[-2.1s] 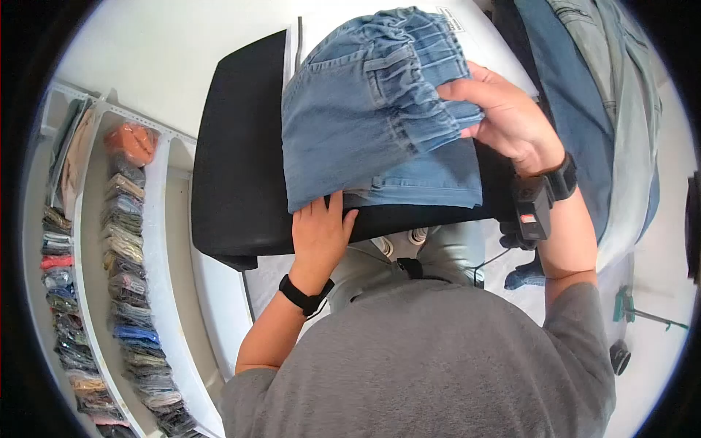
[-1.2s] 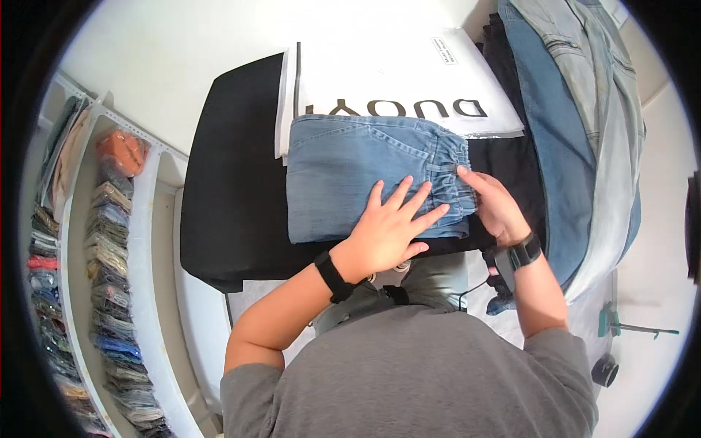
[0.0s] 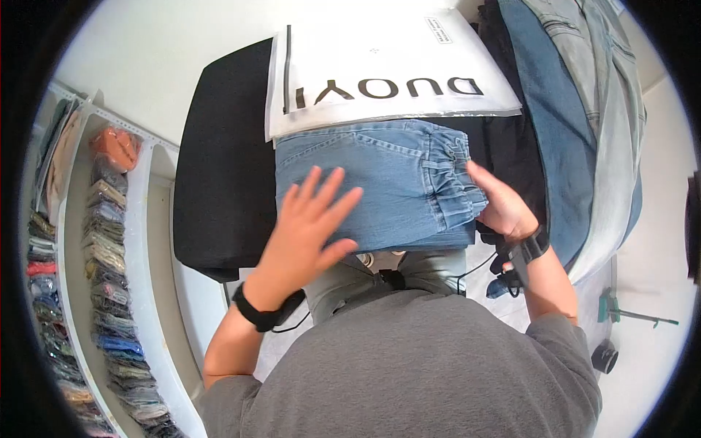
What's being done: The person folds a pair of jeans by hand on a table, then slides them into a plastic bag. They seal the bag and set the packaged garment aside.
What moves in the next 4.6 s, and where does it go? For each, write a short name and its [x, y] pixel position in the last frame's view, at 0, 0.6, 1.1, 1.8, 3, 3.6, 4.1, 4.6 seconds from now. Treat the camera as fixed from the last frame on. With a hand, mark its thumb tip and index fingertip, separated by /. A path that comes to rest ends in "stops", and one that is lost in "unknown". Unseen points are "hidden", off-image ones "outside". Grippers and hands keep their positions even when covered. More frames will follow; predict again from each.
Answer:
blue elastic-waist jeans: [377, 184] [374, 192] [366, 186] [420, 169] [389, 189] [390, 190] [380, 196] [362, 210]
left hand: [352, 241]/[351, 189] [288, 192]/[276, 166] [297, 225]/[285, 190] [400, 212]/[392, 134] [289, 209]/[306, 190] [367, 258]/[387, 225] [312, 269]/[305, 252] [316, 285]/[304, 280]
right hand: [470, 163]/[444, 169] [455, 184]/[441, 179] [446, 193]/[437, 177] [445, 194]/[440, 174] [491, 174]/[478, 157] [460, 184]/[462, 180] [321, 141]/[333, 124] [285, 146]/[293, 142]

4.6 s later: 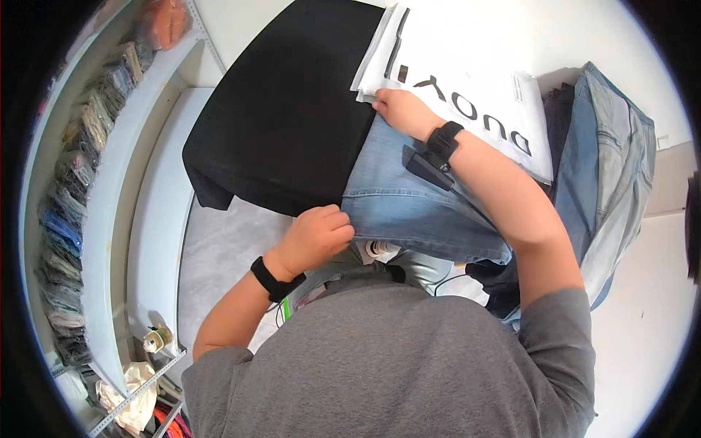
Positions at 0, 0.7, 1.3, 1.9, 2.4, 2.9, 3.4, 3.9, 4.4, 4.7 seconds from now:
blue elastic-waist jeans: [416, 197] [456, 192] [454, 193] [478, 211] [478, 209] [464, 194] [447, 191] [449, 196] [447, 191] [496, 196]
left hand: [345, 247]/[341, 237] [440, 267]/[459, 254] [469, 274]/[475, 268] [524, 177]/[527, 172] [524, 162]/[525, 157] [374, 156]/[368, 127] [387, 154]/[365, 143] [410, 156]/[400, 145] [395, 157]/[388, 150] [408, 163]/[412, 129]
right hand: [373, 105]/[378, 105] [531, 197]/[529, 203] [512, 203]/[508, 213] [497, 266]/[508, 260] [504, 269]/[512, 264] [485, 230]/[504, 193] [507, 204]/[523, 191] [509, 212]/[495, 196] [507, 200]/[493, 190] [569, 224]/[578, 192]

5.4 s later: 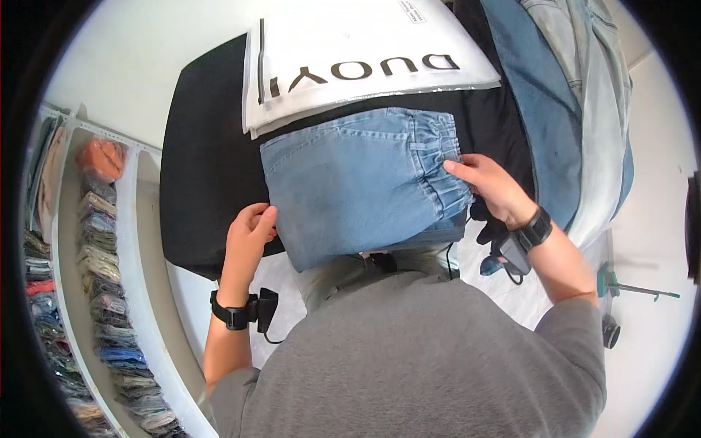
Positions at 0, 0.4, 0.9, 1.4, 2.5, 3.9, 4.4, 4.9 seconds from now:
blue elastic-waist jeans: [364, 184] [358, 170] [368, 156] [374, 158] [374, 164] [365, 154] [368, 153] [360, 153]
left hand: [271, 211]/[268, 209] [300, 213]/[271, 180] [352, 194]/[347, 147] [429, 163]/[435, 125] [399, 227]/[418, 185] [308, 188]/[274, 148] [373, 232]/[378, 192] [407, 239]/[372, 185]
right hand: [445, 167]/[449, 168] [441, 163]/[450, 128] [464, 190]/[471, 180] [462, 203]/[448, 192] [483, 183]/[477, 163] [438, 158]/[425, 156] [441, 158]/[430, 154] [408, 125]/[398, 131]

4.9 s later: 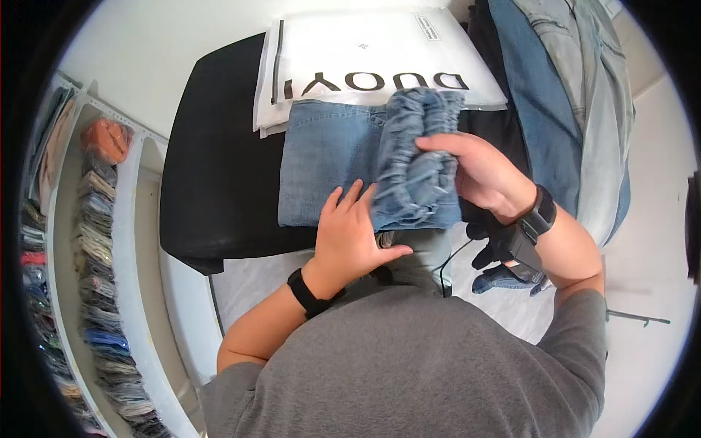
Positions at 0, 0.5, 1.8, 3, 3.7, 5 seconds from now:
blue elastic-waist jeans: [370, 162] [300, 150] [330, 182] [535, 190] [528, 196] [512, 194]
translucent DUOYI plastic bag: [375, 57] [375, 57] [375, 57] [349, 53] [357, 90] [376, 87]
left hand: [407, 250]/[378, 194] [332, 221]/[329, 191] [347, 229]/[336, 218] [255, 81]/[261, 77] [320, 163]/[325, 146] [373, 156]/[400, 142]
right hand: [421, 140]/[410, 145] [322, 180]/[293, 160] [356, 162]/[300, 143] [553, 215]/[534, 197] [547, 222]/[551, 200] [526, 223]/[532, 201]

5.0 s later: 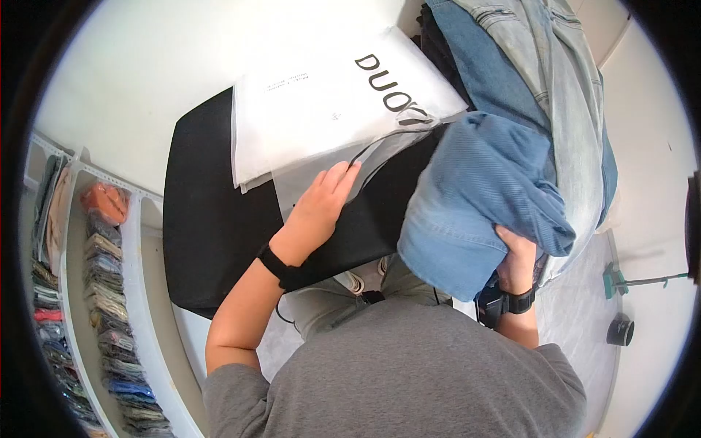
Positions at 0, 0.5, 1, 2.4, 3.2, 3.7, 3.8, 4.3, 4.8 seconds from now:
blue elastic-waist jeans: [478, 203] [400, 224] [389, 224] [428, 197] [371, 180] [367, 181] [358, 187] [324, 192] [322, 192]
translucent DUOYI plastic bag: [334, 126] [322, 125] [321, 122] [294, 125] stops
left hand: [336, 196]/[357, 179] [324, 180]/[338, 148] [301, 189]/[324, 153] [262, 192]/[257, 173] [391, 261]/[363, 197] [353, 225]/[350, 194] [324, 222]/[306, 197] [234, 240]/[224, 223] [260, 204]/[264, 204]
right hand: [496, 229]/[501, 205] [420, 218]/[416, 196] [409, 215]/[408, 195] [457, 217]/[465, 184] [427, 160]/[391, 173] [425, 161]/[390, 170] [423, 162]/[393, 167] [392, 184]/[413, 147] [325, 235]/[323, 190]

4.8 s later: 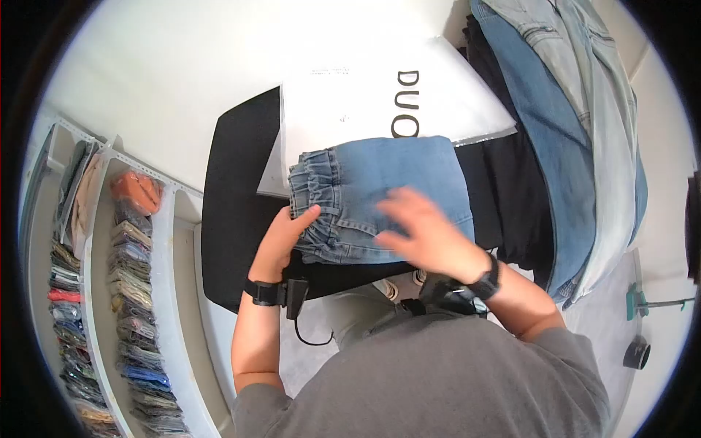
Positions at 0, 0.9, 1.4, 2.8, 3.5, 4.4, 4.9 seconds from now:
blue elastic-waist jeans: [379, 199] [337, 160] [340, 157] [380, 184] [392, 188] [510, 203] [527, 202]
translucent DUOYI plastic bag: [345, 123] [345, 123] [345, 123] [345, 123] [345, 123] [344, 131] [370, 145]
left hand: [317, 206]/[318, 207] [277, 159]/[268, 156] [283, 155]/[276, 159] [364, 195]/[349, 151] [417, 278]/[433, 238] [338, 195]/[337, 178] [384, 210]/[371, 208]
right hand: [384, 242]/[385, 198] [389, 158]/[382, 162] [385, 164]/[383, 164] [399, 217]/[396, 183] [418, 201]/[405, 196] [534, 229]/[523, 211] [553, 229]/[539, 217]

